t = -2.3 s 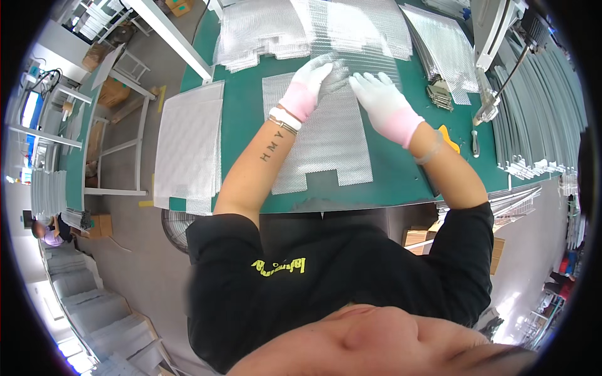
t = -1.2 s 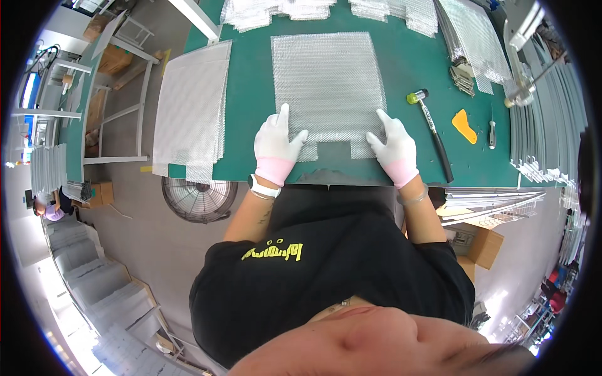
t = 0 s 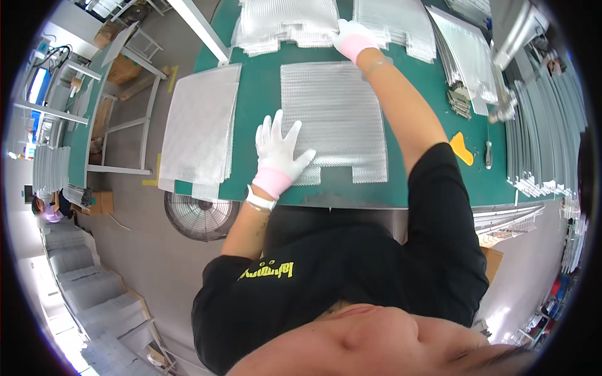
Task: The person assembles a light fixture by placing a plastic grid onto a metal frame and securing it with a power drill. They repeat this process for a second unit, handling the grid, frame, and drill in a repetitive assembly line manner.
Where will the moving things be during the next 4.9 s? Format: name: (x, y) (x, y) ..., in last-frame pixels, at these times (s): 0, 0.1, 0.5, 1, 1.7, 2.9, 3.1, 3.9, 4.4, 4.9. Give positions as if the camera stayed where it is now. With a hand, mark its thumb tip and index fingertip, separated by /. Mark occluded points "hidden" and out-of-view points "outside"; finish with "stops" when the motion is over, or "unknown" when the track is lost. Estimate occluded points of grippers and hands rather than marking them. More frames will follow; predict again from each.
notched fine metal mesh sheet: (287, 17) (287, 17) (272, 8) outside (278, 9) (329, 119) (332, 119) (346, 120) stops
notched coarse metal mesh sheet: hidden hidden hidden hidden hidden hidden hidden (472, 65) (482, 62) (411, 74)
notched coarse metal mesh sheet: hidden hidden hidden hidden hidden hidden hidden hidden (502, 74) (472, 62)
left hand: (309, 153)/(297, 122) (301, 147)/(285, 114) (277, 102)/(261, 72) (271, 24)/(254, 18) (249, 24)/(240, 16) (302, 160)/(287, 129) (303, 158)/(288, 128) (300, 157)/(294, 128) (335, 163)/(327, 135) (366, 162)/(371, 141)
right hand: (331, 35)/(342, 29) (327, 34)/(334, 20) (320, 30)/(330, 17) (316, 20)/(330, 7) (318, 10)/(323, 1) (380, 163)/(391, 140) (376, 161)/(386, 139) (413, 133)/(417, 122) (478, 104)/(493, 95) (468, 94)/(484, 88)

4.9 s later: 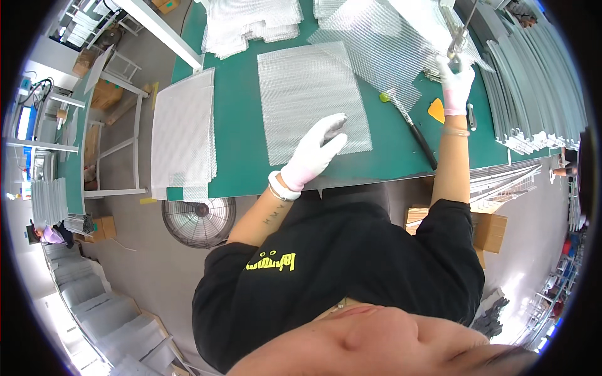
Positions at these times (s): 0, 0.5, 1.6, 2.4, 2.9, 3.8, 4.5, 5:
notched coarse metal mesh sheet: (376, 49) (369, 55) (275, 81) (307, 80) (310, 95) (310, 99) (321, 126) (321, 128)
notched coarse metal mesh sheet: (435, 26) (437, 45) (414, 37) (438, 35) stops
grey-green plastic latch: hidden hidden hidden hidden hidden (429, 69) (348, 193) (333, 195)
left hand: (343, 139)/(345, 118) (370, 117)/(378, 97) (262, 139)/(254, 118) (276, 143)/(258, 114) (293, 139)/(268, 113) (291, 143)/(279, 111) (305, 192)/(317, 193) (310, 187)/(316, 190)
right hand: (437, 58)/(453, 49) (415, 108)/(444, 90) (472, 40)/(468, 27) (364, 141)/(386, 95) (356, 135)/(371, 102) (418, 85)/(416, 75) (361, 194)/(362, 186) (339, 194)/(332, 195)

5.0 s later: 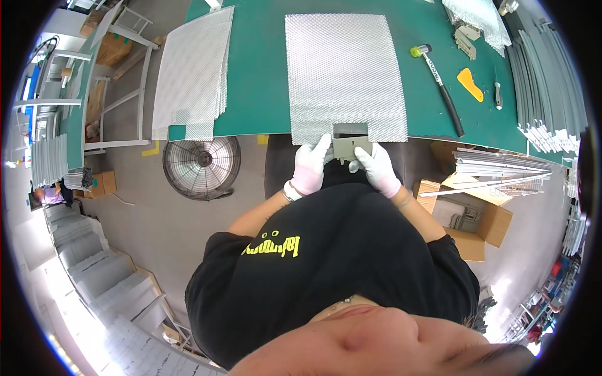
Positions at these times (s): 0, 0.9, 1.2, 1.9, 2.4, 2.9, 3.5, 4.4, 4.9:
notched coarse metal mesh sheet: (345, 75) (344, 77) (345, 76) (354, 91) (354, 93) (355, 87) (363, 58) stops
grey-green plastic latch: (351, 148) (351, 151) (353, 145) (390, 151) (392, 155) (384, 147) (367, 105) stops
foldable aluminium frame strip: hidden hidden hidden hidden hidden hidden (449, 187) (400, 196) (379, 208)
left hand: (326, 135)/(332, 141) (340, 144)/(347, 152) (338, 174)/(347, 172) (379, 140)/(389, 110) (377, 145)/(387, 115) (370, 135)/(383, 111) (370, 188)/(380, 181) (194, 117)/(233, 107) (278, 76)/(306, 98)
right hand: (357, 147)/(348, 148) (375, 137)/(370, 145) (361, 145)/(351, 148) (392, 141)/(383, 143) (391, 142)/(387, 140) (372, 142)/(364, 141) (438, 182)/(436, 182) (526, 184)/(523, 180) (455, 25)/(445, 26)

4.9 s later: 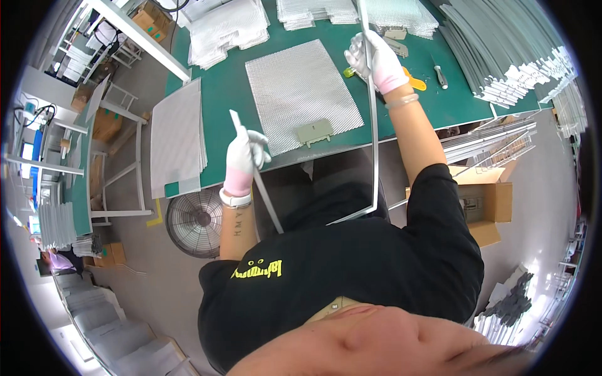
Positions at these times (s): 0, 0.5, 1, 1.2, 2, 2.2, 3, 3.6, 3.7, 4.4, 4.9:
notched coarse metal mesh sheet: (301, 94) (293, 107) (281, 83) (284, 74) (294, 70) (291, 72) (291, 79) (286, 80) (288, 78) (284, 58) (254, 62)
grey-green plastic latch: (314, 132) (294, 152) (279, 124) (286, 110) (298, 103) (295, 103) (298, 113) (295, 115) (295, 114) (296, 123) (284, 135)
foldable aluminium frame strip: (353, 216) (375, 176) (359, 168) (359, 168) (368, 174) (367, 171) (372, 183) (372, 178) (369, 178) (365, 180) (362, 164)
left hand: (237, 128)/(264, 141) (330, 155)/(345, 155) (322, 127)/(330, 114) (332, 105)/(337, 99) (340, 93)/(348, 95) (336, 92)/(346, 94) (341, 99)/(350, 98) (249, 126)/(249, 111) (246, 122)/(248, 105) (232, 135)/(221, 114) (228, 157)/(212, 134)
right hand: (368, 33)/(361, 39) (358, 95)/(353, 104) (353, 148)/(352, 127) (354, 146)/(349, 128) (365, 159)/(365, 139) (363, 162)/(365, 140) (355, 128)/(351, 114) (337, 98)/(331, 94) (339, 99)/(332, 94) (353, 110)/(340, 99) (338, 106)/(329, 100)

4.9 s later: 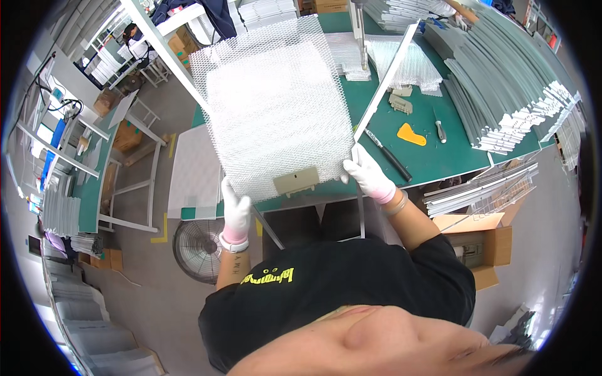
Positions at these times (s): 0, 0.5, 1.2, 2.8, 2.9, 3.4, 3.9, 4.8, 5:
notched coarse metal mesh sheet: (277, 113) (248, 89) (277, 66) (313, 76) (310, 86) (311, 117) (307, 123) (320, 182) (304, 130)
grey-green plastic latch: (296, 180) (278, 177) (292, 141) (318, 139) (317, 145) (315, 158) (306, 148) stops
foldable aluminium frame strip: (361, 211) (311, 221) (297, 193) (319, 166) (316, 165) (314, 163) (305, 150) (311, 145) (399, 79)
left hand: (247, 193)/(234, 170) (212, 199)/(192, 181) (216, 160)/(205, 144) (276, 144)/(273, 129) (277, 149)/(275, 131) (270, 136)/(269, 129) (246, 123)/(248, 113) (235, 189)/(276, 172) (251, 155)/(252, 145)
right hand: (345, 160)/(338, 154) (338, 151)/(327, 131) (362, 125)/(354, 105) (360, 132)/(359, 120) (364, 129)/(363, 116) (366, 118)/(367, 113) (383, 98)/(381, 93) (403, 176)/(412, 175) (387, 107)/(383, 112)

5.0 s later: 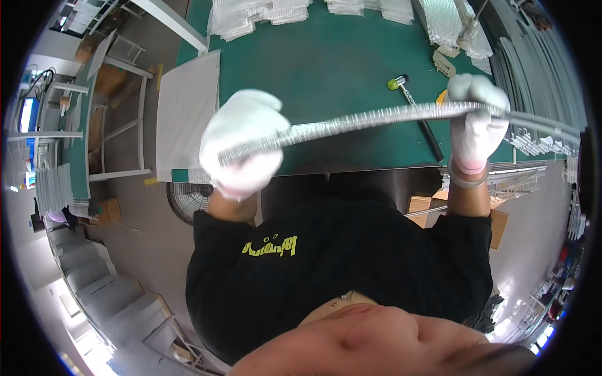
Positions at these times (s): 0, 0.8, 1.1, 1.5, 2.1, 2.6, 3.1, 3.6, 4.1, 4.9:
notched coarse metal mesh sheet: (357, 121) (370, 95) (362, 69) (365, 75) (356, 81) (341, 86) (342, 76) (340, 74) (353, 72) (284, 79)
grey-green plastic latch: (349, 124) (349, 116) (348, 112) (347, 116) (348, 123) (342, 125) (337, 123) (336, 121) (342, 118) (222, 86)
foldable aluminium frame strip: (522, 119) (538, 118) (349, 117) (349, 123) (348, 127) (339, 129) (336, 128) (335, 126) (341, 122) (284, 79)
mallet with black handle and green tip: hidden (420, 119) (420, 119) (420, 119) (420, 119) (420, 119) (420, 119) (420, 119) (420, 119) (429, 134)
left hand: (271, 162)/(268, 133) (290, 102)/(287, 90) (284, 50)/(282, 42) (284, 56)/(283, 51) (287, 49)/(283, 35) (284, 54)/(266, 24) (283, 30)/(239, 15) (260, 31)/(230, 11) (255, 42)/(237, 20) (368, 71)/(381, 57)
right hand: (475, 118)/(459, 109) (466, 102)/(535, 95) (455, 64)/(470, 14) (473, 70)/(456, 31) (444, 66)/(411, 38) (392, 56)/(349, 21) (387, 43)/(341, 18) (386, 41)/(339, 16) (466, 82)/(475, 60) (411, 137)/(425, 117)

